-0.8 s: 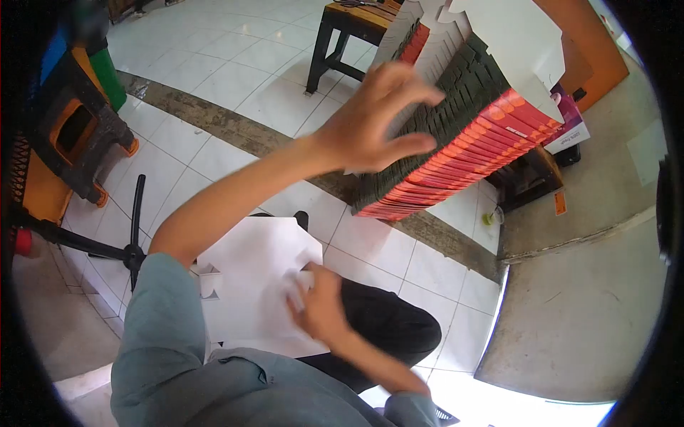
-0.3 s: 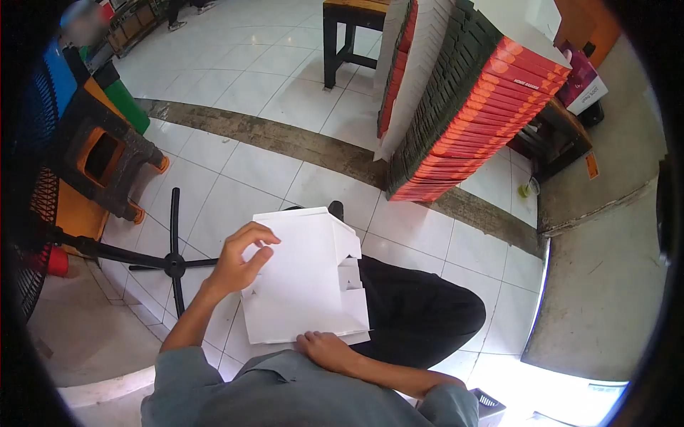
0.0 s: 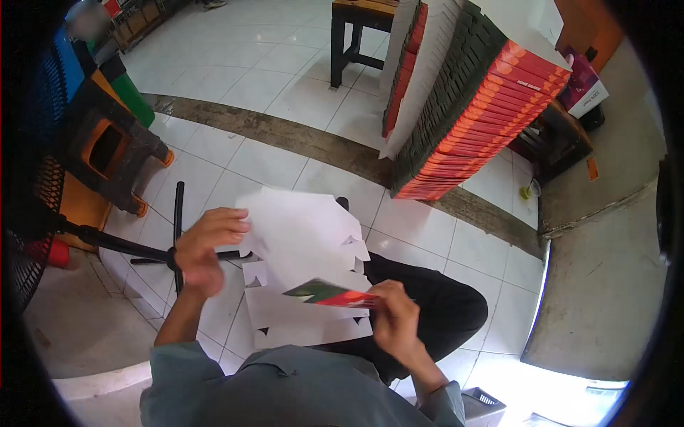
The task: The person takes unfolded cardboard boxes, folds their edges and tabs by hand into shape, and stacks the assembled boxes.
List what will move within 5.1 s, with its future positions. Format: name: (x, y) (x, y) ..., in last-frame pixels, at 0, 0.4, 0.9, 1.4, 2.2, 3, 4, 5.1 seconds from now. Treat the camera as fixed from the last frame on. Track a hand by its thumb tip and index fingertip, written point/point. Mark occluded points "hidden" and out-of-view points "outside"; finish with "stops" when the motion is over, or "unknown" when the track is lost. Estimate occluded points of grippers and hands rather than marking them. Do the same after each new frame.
red, green and white cardboard box blank: (310, 254) (371, 278) (410, 292) (415, 270) (392, 248) (354, 302) (359, 240) (409, 279)
left hand: (216, 281)/(247, 236) (356, 301)/(380, 282) (384, 313)/(411, 286) (416, 267)/(426, 247) (404, 295)/(415, 288) (355, 359)/(362, 354) (398, 276)/(413, 276) (396, 312)/(411, 292)
right hand: (375, 312)/(363, 297) (375, 344)/(383, 321) (432, 328)/(450, 318) (383, 331)/(396, 318) (418, 317)/(450, 285) (397, 293)/(425, 271) (399, 305)/(417, 273) (432, 324)/(425, 306)

